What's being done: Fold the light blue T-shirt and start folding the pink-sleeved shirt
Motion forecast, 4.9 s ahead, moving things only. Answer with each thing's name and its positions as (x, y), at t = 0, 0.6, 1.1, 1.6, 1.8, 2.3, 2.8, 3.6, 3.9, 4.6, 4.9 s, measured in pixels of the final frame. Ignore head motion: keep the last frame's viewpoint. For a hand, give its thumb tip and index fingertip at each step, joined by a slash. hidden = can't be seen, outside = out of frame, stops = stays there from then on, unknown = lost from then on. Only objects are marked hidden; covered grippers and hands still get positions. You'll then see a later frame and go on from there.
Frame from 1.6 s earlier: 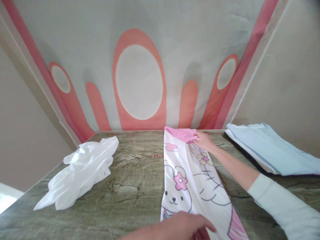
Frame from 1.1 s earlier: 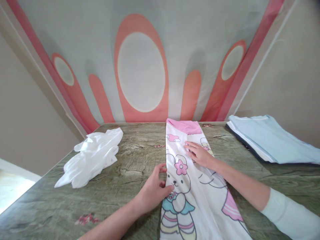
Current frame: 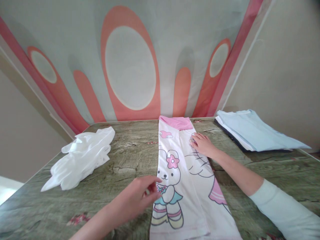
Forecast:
pink-sleeved cartoon print shirt: (186, 168) (186, 157) (186, 153) (187, 153) (187, 153) (187, 153) (187, 154) (187, 154) (187, 154) stops
left hand: (161, 195)/(165, 186) (179, 151)/(177, 141) (178, 167)/(178, 152) (170, 194)/(173, 191) (166, 195)/(171, 190) (165, 194)/(170, 196) (165, 199)/(168, 202) (165, 195)/(169, 194) (161, 195)/(165, 196) (164, 203)/(168, 203) (165, 188)/(165, 179)
right hand: (191, 143)/(190, 137) (186, 139)/(185, 131) (191, 149)/(187, 141) (208, 168)/(201, 163) (209, 164)/(204, 157) (210, 163)/(207, 154) (211, 164)/(206, 159) (206, 186)/(197, 184) (205, 188)/(195, 185) (204, 191)/(195, 189) (204, 192)/(194, 190)

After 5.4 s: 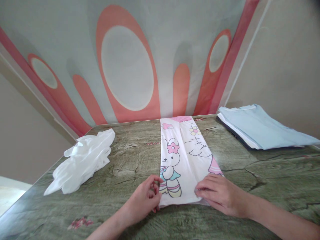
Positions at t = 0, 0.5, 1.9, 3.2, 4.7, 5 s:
pink-sleeved cartoon print shirt: (185, 157) (187, 155) (191, 169) (187, 167) (190, 166) (190, 167)
left hand: (163, 194)/(163, 184) (191, 181)/(194, 167) (201, 215)/(208, 202) (179, 169)/(177, 154) (177, 143)/(182, 143) (178, 143)/(183, 143)
right hand: (206, 198)/(196, 197) (207, 202)/(197, 198) (207, 171)/(202, 154) (183, 166)/(177, 152) (189, 149)/(184, 144) (188, 149)/(183, 144)

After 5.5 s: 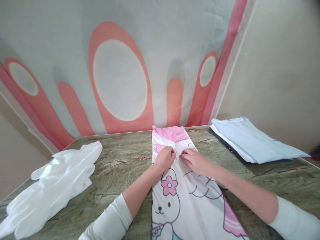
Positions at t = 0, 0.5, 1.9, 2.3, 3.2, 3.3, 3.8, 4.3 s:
pink-sleeved cartoon print shirt: (187, 185) (187, 186) (188, 190) (188, 189) (184, 184) (184, 182) (182, 180) (181, 179)
left hand: (174, 153)/(174, 154) (175, 154)/(174, 156) (181, 177)/(180, 166) (185, 181)/(180, 165) (188, 191)/(182, 168) (188, 191)/(182, 168) (191, 197)/(183, 169) (194, 211)/(184, 179)
right hand: (184, 160)/(179, 158) (179, 154)/(176, 154) (184, 173)/(177, 159) (187, 177)/(178, 160) (180, 159)/(178, 148) (180, 159)/(177, 148) (178, 164)/(177, 152) unknown

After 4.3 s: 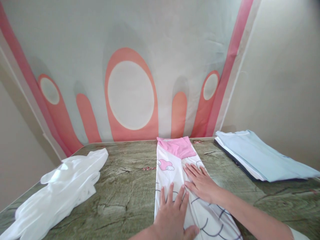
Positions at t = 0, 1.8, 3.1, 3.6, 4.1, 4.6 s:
pink-sleeved cartoon print shirt: (187, 193) (183, 180) (180, 179) (181, 180) (180, 181) (185, 185)
left hand: (201, 230)/(190, 194) (167, 151)/(164, 146) (169, 152)/(164, 146) (169, 152)/(164, 146) (170, 153)/(162, 144) (167, 152)/(160, 145)

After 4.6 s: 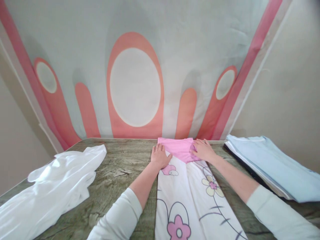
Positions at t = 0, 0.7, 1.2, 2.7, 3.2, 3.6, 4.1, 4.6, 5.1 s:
pink-sleeved cartoon print shirt: (190, 193) (189, 191) (190, 192) (187, 186) (186, 186) (186, 187) (189, 195) (196, 216) (198, 215)
left hand: (171, 154)/(164, 145) (197, 176)/(194, 164) (198, 177)/(197, 165) (159, 138)/(159, 138) (161, 138)/(162, 136) (178, 153)/(175, 145) (161, 148)/(160, 143) (175, 171)/(173, 159) (189, 217)/(182, 189)
right hand: (190, 150)/(190, 145) (193, 142)/(193, 142) (192, 139)/(192, 137) (180, 153)/(181, 147) (182, 150)/(181, 145) (190, 147)/(190, 142) (191, 153)/(191, 146) (192, 165)/(190, 154) (188, 182)/(184, 166)

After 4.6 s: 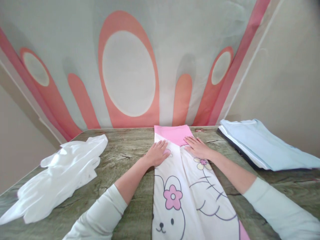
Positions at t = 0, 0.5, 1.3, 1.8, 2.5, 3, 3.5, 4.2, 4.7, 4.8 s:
pink-sleeved cartoon print shirt: (188, 187) (188, 185) (186, 182) (183, 174) (185, 171) (183, 167) (183, 167) (184, 168) stops
left hand: (170, 153)/(168, 143) (180, 186)/(176, 166) (166, 205)/(173, 194) (165, 203)/(169, 187) (171, 146)/(175, 144) (159, 135)/(155, 134) (156, 129)/(157, 129) (168, 139)/(168, 128) (164, 138)/(164, 132) (160, 137)/(159, 131)
right hand: (185, 148)/(184, 139) (181, 162)/(178, 149) (180, 163)/(178, 150) (181, 165)/(180, 152) (194, 150)/(194, 157) (189, 133)/(193, 135) (191, 129)/(192, 131) (184, 131)/(184, 125) (176, 139)/(178, 132) (176, 139)/(177, 132)

